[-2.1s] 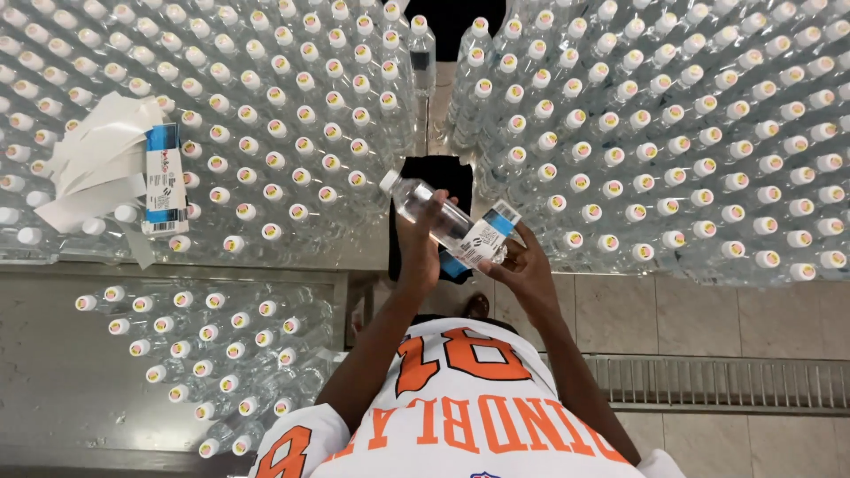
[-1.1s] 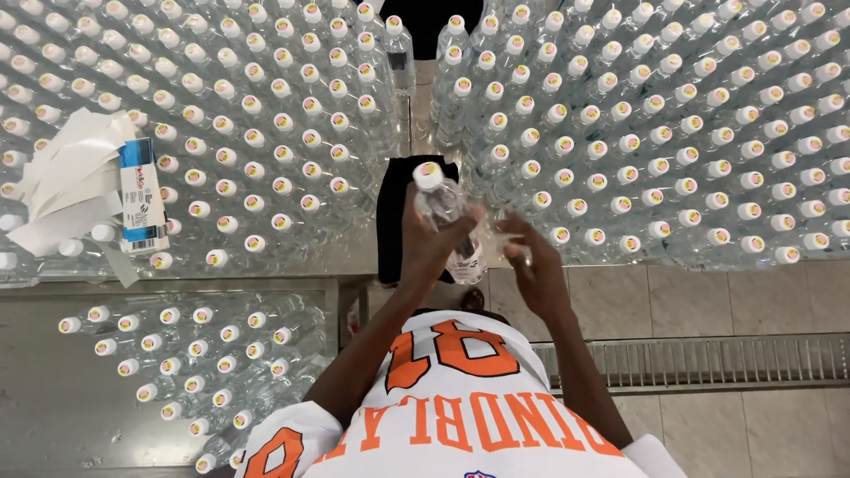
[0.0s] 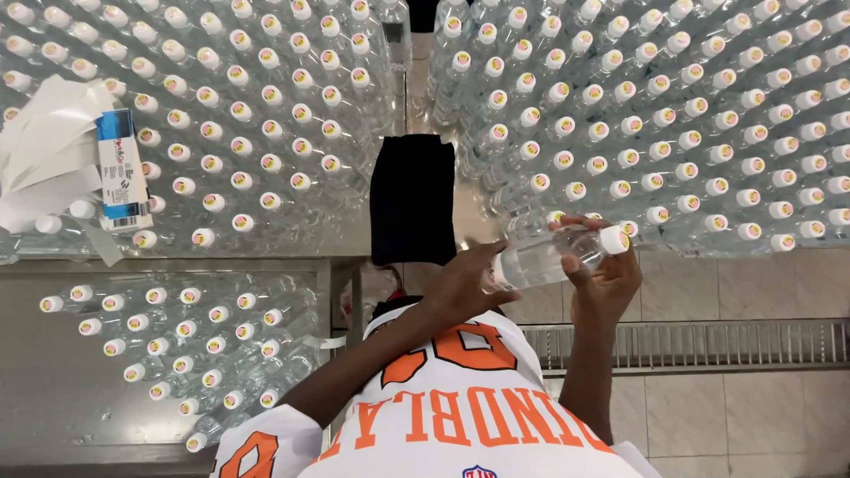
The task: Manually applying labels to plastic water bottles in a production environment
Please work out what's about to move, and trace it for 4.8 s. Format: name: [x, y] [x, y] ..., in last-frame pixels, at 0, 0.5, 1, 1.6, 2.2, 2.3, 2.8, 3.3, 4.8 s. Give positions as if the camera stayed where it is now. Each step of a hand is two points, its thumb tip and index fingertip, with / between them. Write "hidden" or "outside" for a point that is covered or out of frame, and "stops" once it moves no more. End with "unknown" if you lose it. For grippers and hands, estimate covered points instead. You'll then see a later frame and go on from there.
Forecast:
clear water bottle with white cap: [555, 256] [493, 228] [506, 190] hidden hidden hidden hidden hidden hidden
clear water bottle with white cap: [340, 183] [340, 183] [340, 183] [340, 183] [349, 181] [364, 179] [411, 202] [415, 197] [397, 203]
left hand: [520, 297]/[508, 241] [437, 289]/[436, 244] [428, 251]/[432, 230] [416, 243]/[410, 212] [159, 242]/[123, 212] [159, 244]/[124, 212] [139, 227]/[135, 217] [101, 220]/[96, 213] [292, 225]/[286, 215]
right hand: [561, 254]/[589, 221] [471, 234]/[498, 203] [474, 182]/[488, 166] [401, 183]/[398, 161] [345, 193]/[370, 160] [357, 193]/[398, 160] [410, 198]/[440, 191] [411, 205]/[443, 188] [429, 207]/[446, 205]

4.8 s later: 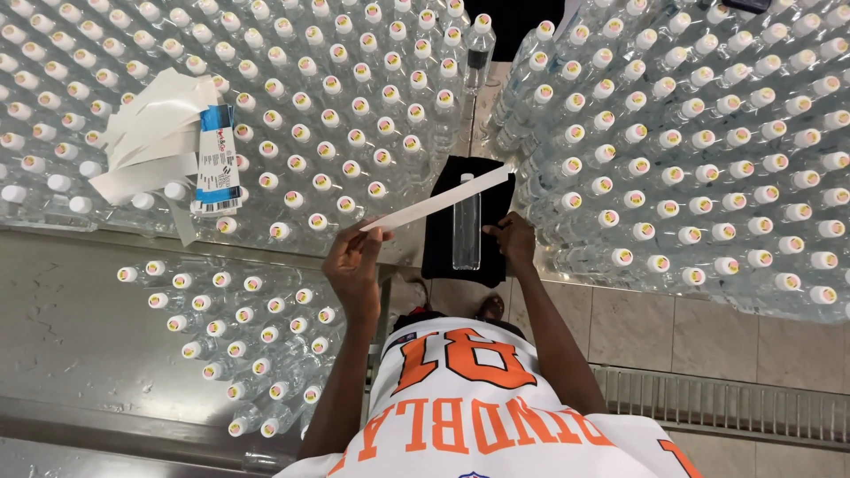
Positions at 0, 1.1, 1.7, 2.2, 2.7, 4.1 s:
blue and white label: [438, 202] [494, 206] [533, 233] [532, 246] [543, 250] [535, 266]
white backing paper strip: [438, 202] [494, 206] [533, 233] [532, 246] [543, 250] [544, 253]
left hand: [376, 231]/[372, 221] [453, 232]/[444, 212] [508, 248]/[501, 229] [524, 244]/[515, 230] [541, 253]/[532, 243] [531, 242]/[522, 224]
right hand: [482, 228]/[499, 228] [612, 441]/[590, 453] [516, 248]/[523, 227] [532, 254]/[536, 238] [550, 253]/[549, 242] [559, 246]/[563, 240]

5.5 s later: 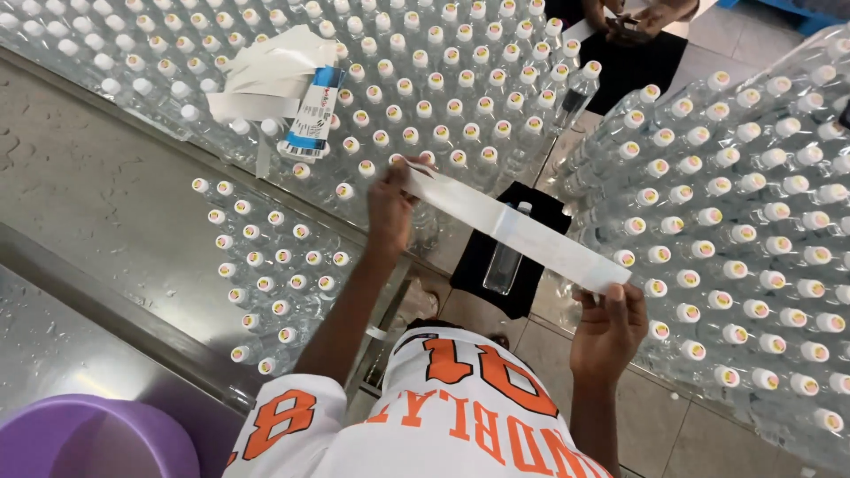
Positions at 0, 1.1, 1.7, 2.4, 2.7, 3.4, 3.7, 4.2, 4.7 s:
blue and white label: [454, 199] [552, 262] [547, 258] [504, 268] [503, 271] [501, 271] [499, 272] [504, 267] [522, 282]
left hand: [403, 164]/[410, 163] [543, 265]/[544, 233] [520, 261]/[524, 226] [489, 265]/[481, 272] [489, 268]/[481, 274] [488, 268]/[477, 281] [489, 271]/[478, 281] [491, 268]/[485, 275] [492, 253]/[470, 234]
right hand: [619, 291]/[615, 288] [591, 253]/[583, 238] [567, 258]/[568, 263] [523, 274]/[520, 279] [520, 274]/[518, 279] [517, 276]/[516, 280] [516, 275]/[515, 279] [497, 267]/[520, 271] [511, 299]/[537, 281]

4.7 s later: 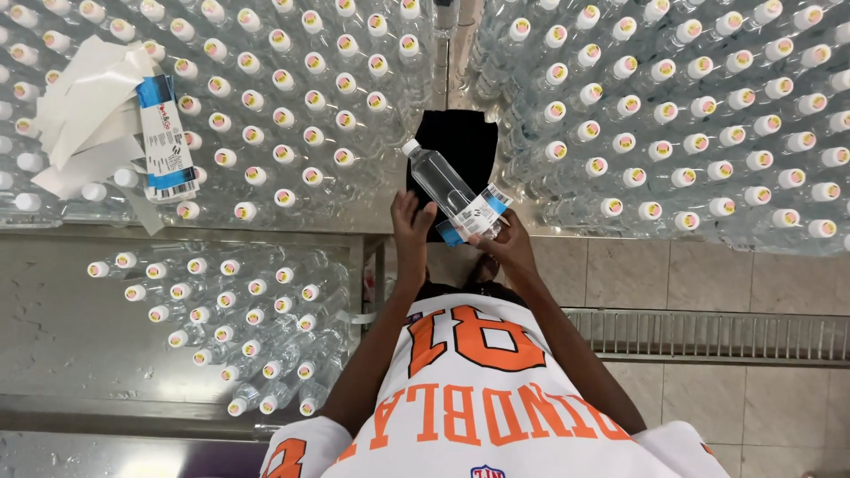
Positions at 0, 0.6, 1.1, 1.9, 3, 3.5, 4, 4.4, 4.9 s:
clear water bottle with white cap: [448, 190] [461, 203] [465, 214] [573, 234] [488, 99] hidden hidden hidden hidden
blue and white label: [474, 218] [476, 220] [487, 236] [506, 202] hidden hidden hidden hidden hidden
clear water bottle with white cap: [382, 127] [382, 127] [382, 127] [382, 127] [382, 127] [382, 127] [382, 127] [384, 132] [458, 169]
left hand: [431, 204]/[403, 191] [470, 175]/[450, 170] [490, 186]/[462, 165] [526, 247]/[534, 219] [464, 230]/[442, 195] [480, 170]/[454, 134] [449, 190]/[434, 165] [289, 239]/[292, 222] [205, 199]/[189, 181]
right hand: [470, 241]/[488, 209] [478, 225]/[489, 187] [529, 214]/[515, 196] [597, 218]/[627, 209] [484, 100]/[499, 57] [513, 95]/[518, 58] [413, 151]/[425, 116] [378, 141]/[399, 107] [444, 177]/[482, 156]

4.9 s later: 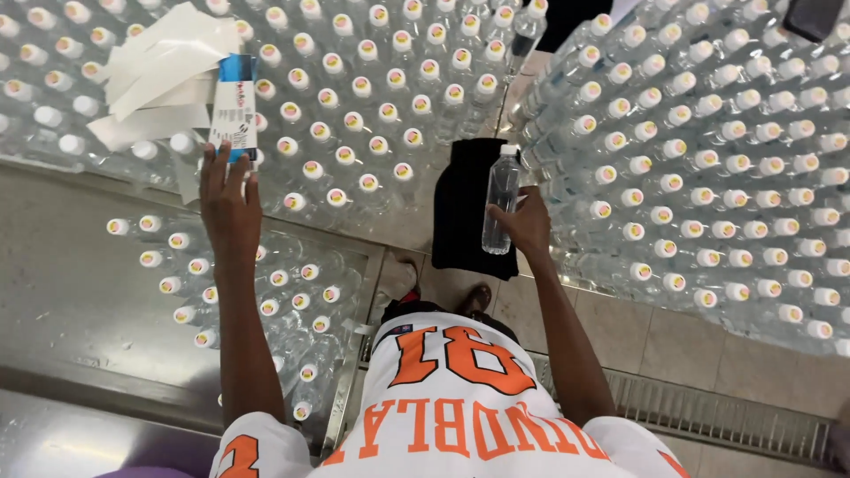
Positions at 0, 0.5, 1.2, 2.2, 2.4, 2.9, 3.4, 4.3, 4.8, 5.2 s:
clear water bottle with white cap: [501, 200] [455, 213] [466, 211] [496, 202] stops
blue and white label: hidden [229, 113] [331, 110] [517, 235] [519, 240] [531, 251] [534, 260] [532, 234] [538, 251] [555, 266]
white backing paper strip: hidden hidden [331, 110] [517, 235] [519, 240] [531, 251] [534, 260] [532, 234] [538, 251] [555, 266]
left hand: [255, 178]/[246, 158] [241, 163]/[240, 154] [292, 180]/[280, 170] [497, 237]/[484, 207] [507, 247]/[494, 221] [522, 247]/[509, 233] [519, 249]/[513, 231] [481, 220]/[474, 197] [490, 234]/[487, 206] [566, 251]/[560, 223]
right hand: [485, 205]/[521, 193] [453, 218]/[473, 201] [459, 214]/[488, 197] [497, 245]/[514, 215] [508, 250]/[523, 222] [524, 257]/[530, 241] [539, 262]/[546, 236] [570, 259]/[579, 228] [595, 246]/[593, 229] [577, 265]/[573, 246]

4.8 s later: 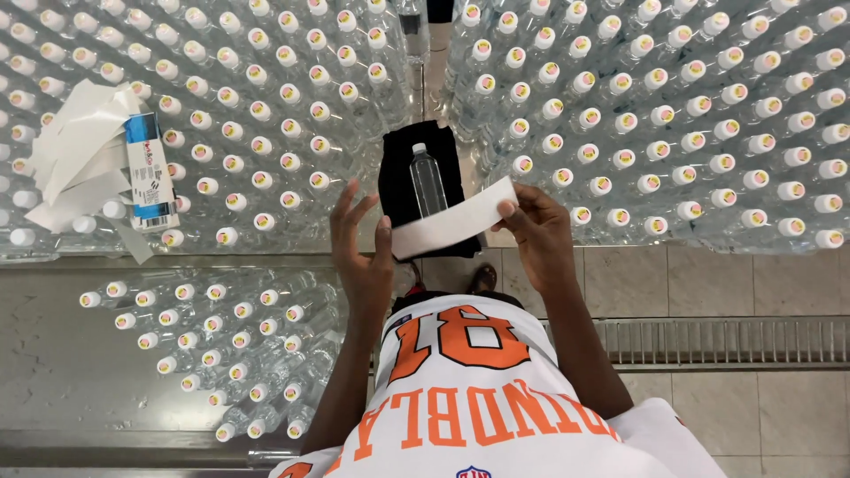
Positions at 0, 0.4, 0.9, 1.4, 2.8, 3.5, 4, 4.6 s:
blue and white label: [454, 223] [461, 235] [483, 231] [468, 238] [478, 226] [483, 217] [477, 225] [422, 220]
white backing paper strip: [454, 223] [461, 235] [483, 231] [468, 238] [478, 226] [483, 217] [480, 228] [496, 209]
left hand: [390, 220]/[376, 193] [459, 218]/[449, 192] [493, 239]/[494, 207] [479, 228]/[486, 214] [430, 216]/[435, 201] [467, 212]/[471, 205] [474, 224]/[482, 215] [376, 227]/[382, 216]
right hand: [505, 204]/[504, 187] [485, 227]/[481, 209] [496, 227]/[491, 227] [481, 235]/[482, 233] [504, 213]/[507, 207] [489, 257]/[500, 207] [486, 222]/[475, 198] [534, 188]/[512, 184]

